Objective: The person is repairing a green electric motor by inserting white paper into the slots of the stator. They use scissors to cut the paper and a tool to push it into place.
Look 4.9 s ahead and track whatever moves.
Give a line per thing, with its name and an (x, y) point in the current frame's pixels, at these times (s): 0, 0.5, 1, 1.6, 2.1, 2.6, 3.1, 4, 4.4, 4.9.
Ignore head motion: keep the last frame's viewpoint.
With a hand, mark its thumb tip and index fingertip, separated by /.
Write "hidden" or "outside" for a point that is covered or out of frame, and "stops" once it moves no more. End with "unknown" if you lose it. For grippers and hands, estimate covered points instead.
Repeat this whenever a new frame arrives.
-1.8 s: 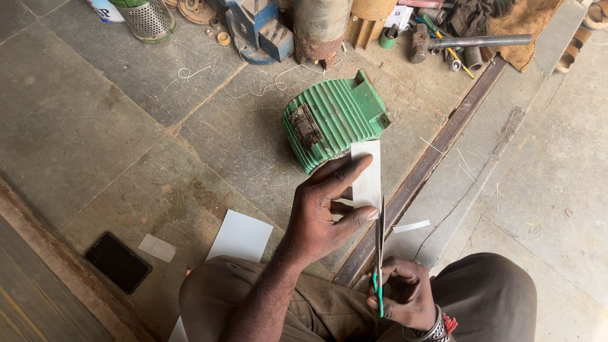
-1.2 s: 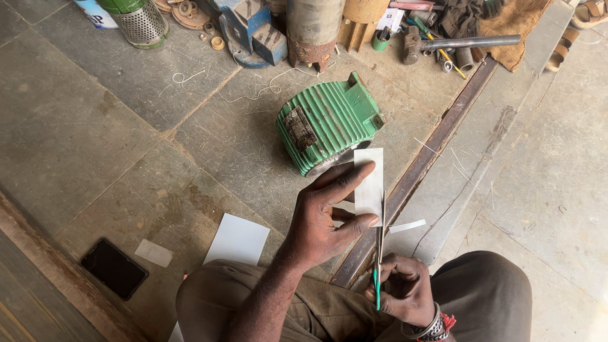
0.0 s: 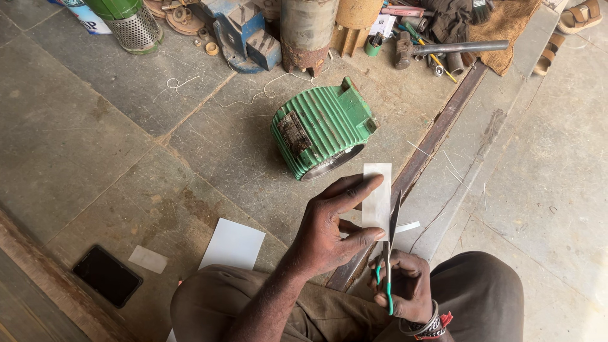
green-handled scissors: (389, 253) (387, 248) (391, 247) (359, 251) (335, 254) stops
white paper strip: (377, 201) (381, 205) (383, 205) (353, 200) (348, 227) (351, 239) (361, 239) (322, 178) stops
left hand: (384, 234)/(381, 177) (386, 237)/(387, 181) (389, 237)/(388, 181) (356, 195)/(355, 172) (326, 232)/(328, 229) (333, 236)/(341, 229) (339, 236)/(345, 232) (319, 194)/(325, 191) (318, 188)/(320, 179) (320, 189)/(320, 179)
right hand: (378, 299)/(378, 272) (370, 288)/(382, 274) (376, 292)/(380, 271) (365, 267)/(367, 257) (349, 262)/(356, 204) (344, 256)/(347, 229) (353, 253)/(357, 227) (321, 180)/(329, 178) (321, 175)/(325, 173) (322, 174)/(324, 172)

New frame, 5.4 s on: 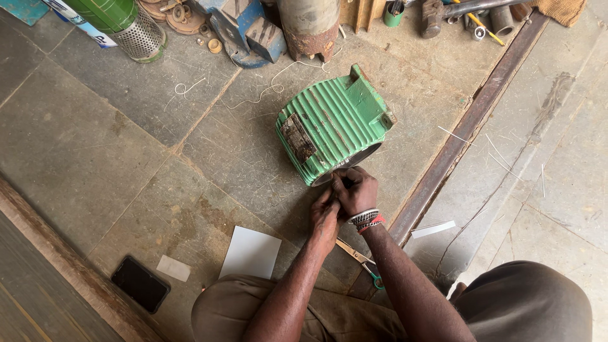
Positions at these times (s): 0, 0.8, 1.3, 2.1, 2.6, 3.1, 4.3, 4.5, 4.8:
white paper strip: (333, 177) (334, 179) (337, 174) (331, 168) (329, 160) (325, 151) (321, 144) stops
green electric motor housing: (333, 126) (333, 126) (336, 121) (332, 120) (330, 112) (326, 106) stops
left hand: (338, 195)/(337, 180) (336, 196)/(336, 188) (360, 162)/(350, 83) (344, 149)/(333, 79) (338, 127)/(324, 66) (331, 116)/(319, 58) stops
right hand: (334, 177)/(338, 175) (335, 176)/(340, 178) (341, 182)/(346, 182) (329, 176)/(336, 177) (330, 169)/(333, 170) (325, 157)/(327, 158) (322, 178)/(323, 147) (326, 175)/(335, 147) (368, 163)/(369, 153)

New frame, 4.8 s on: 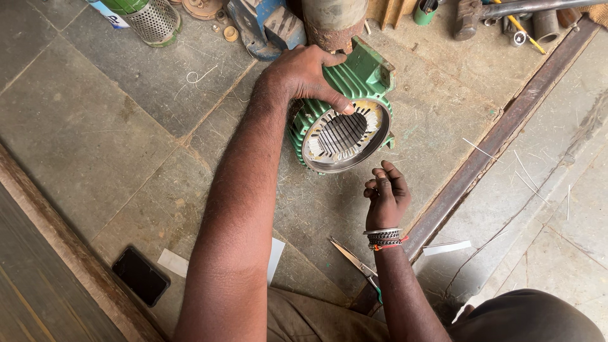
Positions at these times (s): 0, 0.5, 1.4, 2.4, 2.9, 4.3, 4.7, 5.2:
green-handled scissors: (361, 267) (361, 267) (361, 267) (361, 267) (372, 280) (403, 293) (392, 338) (387, 334)
white paper strip: (334, 155) (335, 157) (334, 161) (410, 256) (359, 258) (321, 254) (326, 258) (338, 268)
green electric motor housing: (342, 109) (342, 110) (345, 116) (341, 146) stops
left hand: (346, 122)/(340, 57) (344, 124)/(341, 58) (350, 137)/(341, 66) (394, 236)/(352, 171) (358, 260)/(354, 229) (329, 275)/(318, 226) (338, 289)/(320, 230) (352, 301)/(335, 239)
right hand: (381, 175)/(383, 164) (337, 167)/(342, 166) (334, 170)/(339, 170) (424, 296)/(431, 280) (392, 293)/(396, 285) outside/(388, 315) outside outside

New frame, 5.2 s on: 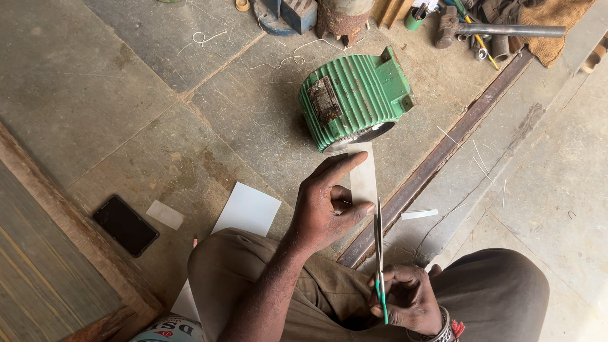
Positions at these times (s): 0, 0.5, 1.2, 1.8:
green-handled scissors: (379, 260) (379, 258) (380, 253) (388, 249)
white paper strip: (363, 178) (364, 179) (373, 183) (386, 194)
left hand: (371, 206)/(364, 152) (372, 207)/(366, 155) (383, 215)/(375, 157) (395, 225)/(392, 167)
right hand: (372, 312)/(372, 286) (371, 308)/(370, 285) (370, 303)/(372, 281) (376, 296)/(379, 271)

